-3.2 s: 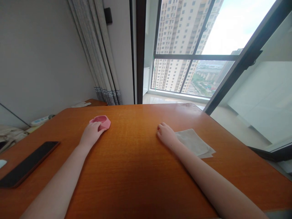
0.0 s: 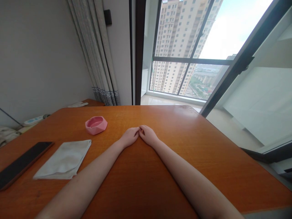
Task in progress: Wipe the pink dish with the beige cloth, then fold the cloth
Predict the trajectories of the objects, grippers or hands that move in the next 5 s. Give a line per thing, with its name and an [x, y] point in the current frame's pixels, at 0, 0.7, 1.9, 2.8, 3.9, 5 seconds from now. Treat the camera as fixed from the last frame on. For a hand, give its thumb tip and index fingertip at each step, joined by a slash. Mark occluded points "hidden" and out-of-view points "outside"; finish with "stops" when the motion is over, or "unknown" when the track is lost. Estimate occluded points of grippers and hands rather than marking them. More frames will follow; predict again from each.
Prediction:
pink faceted dish: [96, 125] [98, 124] [138, 135] [137, 136] hidden [128, 124]
beige cloth: [65, 159] [65, 159] [65, 159] [79, 154] [136, 134] [132, 131]
left hand: [139, 132]/[142, 133] [102, 128]/[97, 126] [139, 146]/[140, 142] [79, 144]/[76, 145] unknown
right hand: [140, 131]/[140, 133] [142, 132]/[139, 133] [144, 125]/[141, 130] [149, 119]/[145, 115] [130, 143]/[134, 141] [132, 135]/[132, 136]

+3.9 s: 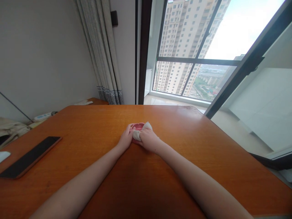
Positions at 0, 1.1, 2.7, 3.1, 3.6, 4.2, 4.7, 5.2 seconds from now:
right hand: [134, 140]/[138, 139] [136, 133]/[136, 134] [136, 134]/[135, 134] [138, 134]/[138, 134] [139, 133]/[139, 133] [140, 135]/[138, 134] [139, 138]/[136, 137] [137, 134]/[136, 134]

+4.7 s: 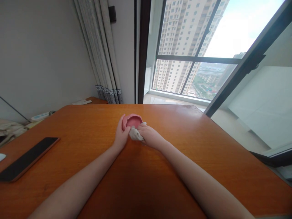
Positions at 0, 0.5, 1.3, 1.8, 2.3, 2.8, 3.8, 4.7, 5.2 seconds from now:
beige cloth: [136, 133] [138, 133] [139, 137] [139, 136] [134, 139] [137, 137] [136, 138] [138, 130] [134, 134]
left hand: [130, 127]/[126, 116] [132, 126]/[126, 119] [131, 127]/[128, 116] [129, 126]/[126, 117] [129, 125]/[127, 119] [134, 127]/[131, 124] [132, 126]/[125, 119] [129, 125]/[127, 121] [132, 125]/[126, 123]
right hand: [140, 139]/[137, 138] [137, 135]/[136, 134] [139, 134]/[137, 132] [139, 134]/[137, 133] [137, 136]/[135, 135] [138, 134]/[136, 133] [138, 135]/[138, 135] [142, 134]/[136, 125] [139, 134]/[135, 131]

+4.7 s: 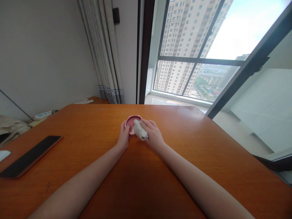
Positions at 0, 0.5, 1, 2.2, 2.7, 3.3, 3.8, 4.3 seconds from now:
pink faceted dish: [132, 123] [135, 122] [135, 121] hidden [139, 122] [137, 124] [138, 124] [139, 126]
beige cloth: [140, 130] [136, 134] [133, 134] [143, 134] [138, 134] [139, 137] [133, 138] [145, 125]
right hand: [144, 134]/[139, 124] [141, 134]/[138, 130] [138, 138]/[133, 131] [146, 134]/[143, 132] [142, 137]/[139, 134] [141, 134]/[141, 135] [137, 136]/[137, 136] [143, 131]/[144, 117]

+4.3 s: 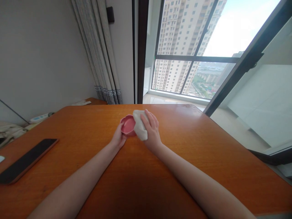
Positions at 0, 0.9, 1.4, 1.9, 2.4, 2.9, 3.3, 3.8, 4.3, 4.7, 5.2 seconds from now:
beige cloth: [140, 125] [148, 128] [150, 127] [149, 128] [149, 128] [148, 129] [145, 128] [146, 129] [144, 131] [149, 128] [151, 126]
right hand: [139, 131]/[139, 117] [144, 124]/[142, 122] [148, 122]/[145, 121] [146, 123]/[144, 120] [147, 125]/[145, 120] [145, 125]/[143, 121] [143, 124]/[141, 120] [143, 125]/[141, 121] [142, 126]/[141, 122] [145, 125]/[143, 122] [146, 123]/[144, 122]

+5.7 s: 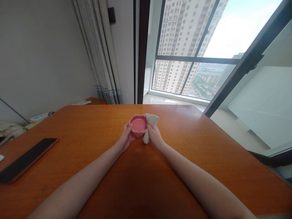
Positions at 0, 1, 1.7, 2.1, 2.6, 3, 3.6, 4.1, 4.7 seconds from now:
pink faceted dish: [138, 126] [133, 128] [136, 128] [132, 128] [132, 127] [136, 130] [132, 127] [136, 129] [178, 119]
beige cloth: [150, 127] [144, 130] [144, 135] [143, 136] [142, 136] [147, 134] [146, 131] [140, 147] [140, 139]
left hand: [134, 125]/[133, 121] [132, 127]/[132, 121] [131, 124]/[131, 121] [127, 124]/[128, 122] [128, 124]/[127, 121] [130, 124]/[129, 123] [126, 124]/[127, 123] [131, 125]/[131, 121] [146, 143]/[147, 138]
right hand: [146, 124]/[145, 119] [142, 127]/[143, 121] [145, 124]/[142, 123] [143, 124]/[139, 124] [143, 124]/[140, 124] [146, 123]/[143, 123] [147, 122]/[144, 123] [143, 127]/[142, 117] [185, 119]/[183, 115]

